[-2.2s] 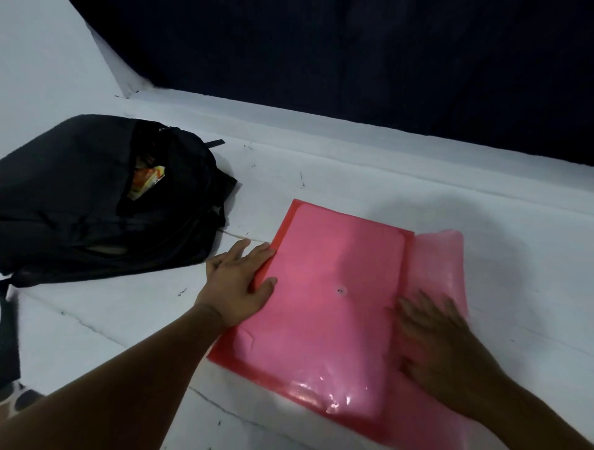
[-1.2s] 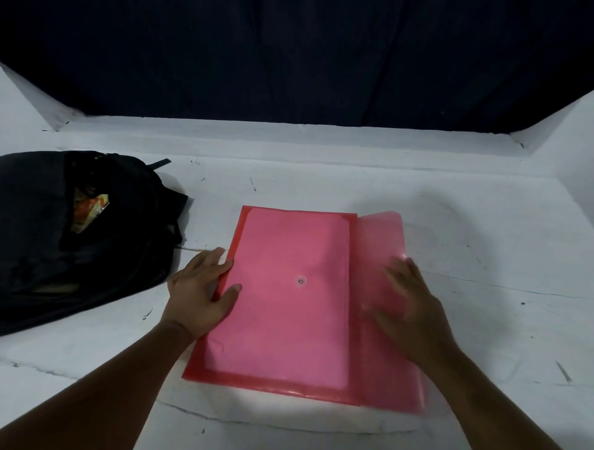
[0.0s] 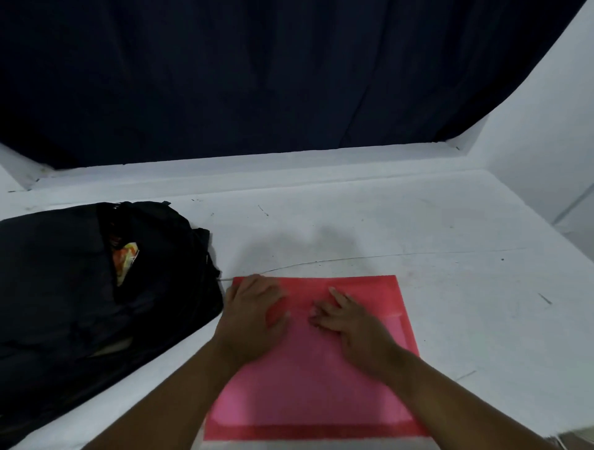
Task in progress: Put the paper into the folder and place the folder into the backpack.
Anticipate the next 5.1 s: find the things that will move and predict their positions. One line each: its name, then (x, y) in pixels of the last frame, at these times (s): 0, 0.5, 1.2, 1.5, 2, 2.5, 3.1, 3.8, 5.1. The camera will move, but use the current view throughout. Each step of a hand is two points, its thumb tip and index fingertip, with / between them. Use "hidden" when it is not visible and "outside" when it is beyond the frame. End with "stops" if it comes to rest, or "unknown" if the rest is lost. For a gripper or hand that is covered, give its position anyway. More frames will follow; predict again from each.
left hand: (287, 314)/(283, 303) (273, 320)/(275, 290) (271, 321)/(274, 292) (272, 321)/(273, 292) (273, 318)/(273, 290) stops
right hand: (342, 322)/(311, 311) (326, 321)/(321, 320) (323, 328)/(322, 336) (319, 321)/(326, 327) (333, 312)/(336, 298) (346, 312)/(336, 304) (330, 342)/(326, 355) (304, 332)/(291, 334) (315, 302)/(319, 303)

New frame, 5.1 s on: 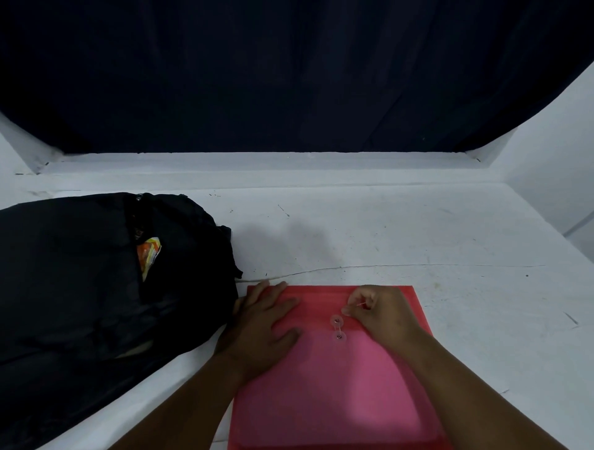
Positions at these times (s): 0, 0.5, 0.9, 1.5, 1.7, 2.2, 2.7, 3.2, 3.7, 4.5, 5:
right hand: (342, 311)/(347, 312) (363, 349)/(356, 359) (340, 351)/(338, 355) (330, 323)/(328, 321) (330, 316)/(331, 312) (349, 316)/(347, 324) (356, 341)/(356, 355) (336, 336)/(339, 344) (339, 325)/(340, 336) (342, 336)/(340, 335) (333, 334)/(329, 339)

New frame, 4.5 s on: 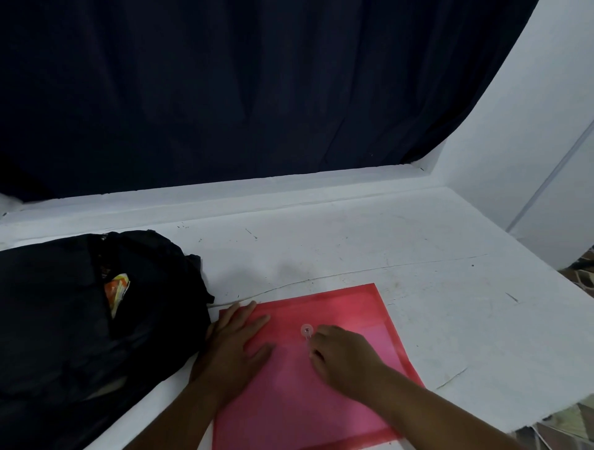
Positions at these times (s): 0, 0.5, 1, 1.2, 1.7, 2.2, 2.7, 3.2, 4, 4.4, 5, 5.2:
red plastic envelope folder: (309, 374) (307, 375) (310, 376) (312, 376) (319, 367) (329, 327) (301, 288) (243, 237) (232, 238) (281, 250) (290, 297) (282, 299)
black backpack: (88, 337) (88, 337) (88, 337) (88, 337) (88, 337) (88, 337) (88, 337) (22, 357) (57, 382) (72, 380) (35, 394) (31, 396)
left hand: (272, 339)/(269, 310) (270, 342)/(270, 310) (256, 343)/(254, 332) (242, 353)/(243, 347) (239, 368)/(226, 362) (242, 350)/(230, 335) (170, 327)/(168, 314) (162, 328)/(148, 321) outside (102, 400)/(77, 383) (104, 382)/(124, 360) (99, 376)/(105, 366)
right hand: (312, 342)/(312, 342) (304, 342)/(301, 347) (313, 337)/(308, 340) (311, 337)/(310, 342) (346, 340)/(339, 311) (383, 307)/(380, 277) (362, 286)/(355, 267) (290, 258)/(293, 240) (274, 260)/(277, 238) (322, 265)/(320, 245) (343, 284)/(332, 268) (330, 278)/(317, 263)

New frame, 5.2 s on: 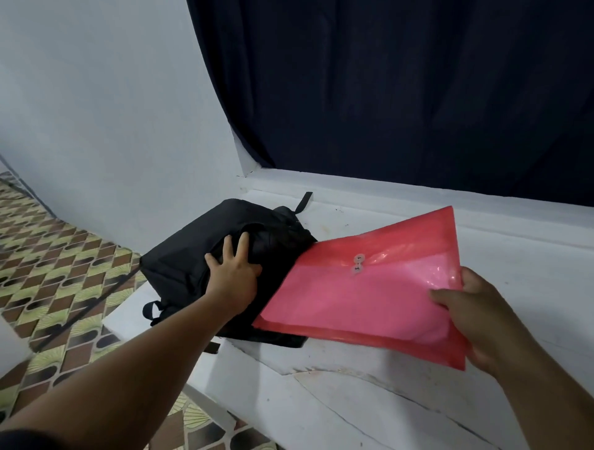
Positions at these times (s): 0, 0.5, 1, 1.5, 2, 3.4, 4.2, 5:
red plastic envelope folder: (373, 290) (363, 275) (364, 278) (370, 261) (321, 264) (280, 290) (338, 261) (338, 261)
black backpack: (223, 267) (223, 262) (224, 261) (225, 262) (226, 262) (237, 266) (242, 275) (249, 279)
left hand: (250, 276)/(255, 274) (266, 277)/(263, 274) (265, 270)/(269, 260) (251, 256)/(257, 250) (250, 255)/(251, 248) (258, 266)/(258, 261) (314, 322)/(298, 272) (296, 327)/(284, 280)
right hand: (430, 298)/(421, 276) (413, 261)/(394, 241) (410, 261)/(398, 242) (422, 245)/(406, 227) (367, 252)/(355, 237) (286, 286)/(281, 275) (334, 317)/(338, 302) (373, 296)/(355, 262)

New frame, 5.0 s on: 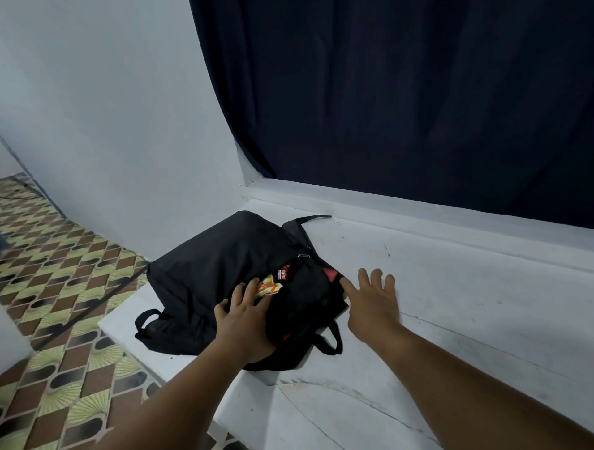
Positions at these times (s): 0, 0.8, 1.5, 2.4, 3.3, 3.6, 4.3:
black backpack: (239, 288) (230, 290) (218, 284) (225, 282) (230, 276) (238, 280) (237, 282)
orange snack packet: (268, 287) (258, 270) (234, 267) hidden hidden hidden hidden
left hand: (284, 337)/(274, 290) (252, 281)/(255, 276) (251, 267)/(245, 258) (266, 285)/(275, 258) (281, 228)/(277, 234) (301, 233)/(292, 240) (306, 230)/(303, 238)
right hand: (362, 310)/(346, 275) (258, 286)/(281, 271) (280, 282)/(274, 271) (270, 293)/(276, 282) (306, 239)/(303, 242) (306, 230)/(299, 233) (279, 298)/(268, 299)

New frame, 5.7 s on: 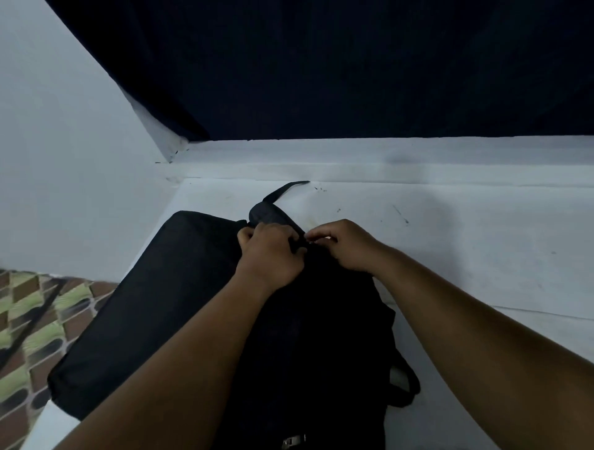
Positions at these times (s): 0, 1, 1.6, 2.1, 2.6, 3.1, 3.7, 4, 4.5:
black backpack: (232, 339) (230, 332) (221, 329) (232, 344) (225, 394) (240, 397) (247, 383) (247, 376) (240, 376)
left hand: (303, 241)/(298, 237) (300, 233)/(303, 244) (389, 333)/(393, 333) (382, 318)/(400, 325) outside/(401, 438) (398, 442)/(397, 444) outside outside (120, 362)/(100, 341)
right hand: (321, 240)/(306, 238) (411, 309)/(400, 317) (428, 360)/(409, 357) (424, 419)/(411, 419) (419, 430)/outside (412, 396)/(406, 419) (404, 388)/(405, 412) (407, 383)/(409, 404) (375, 392)/(400, 365)

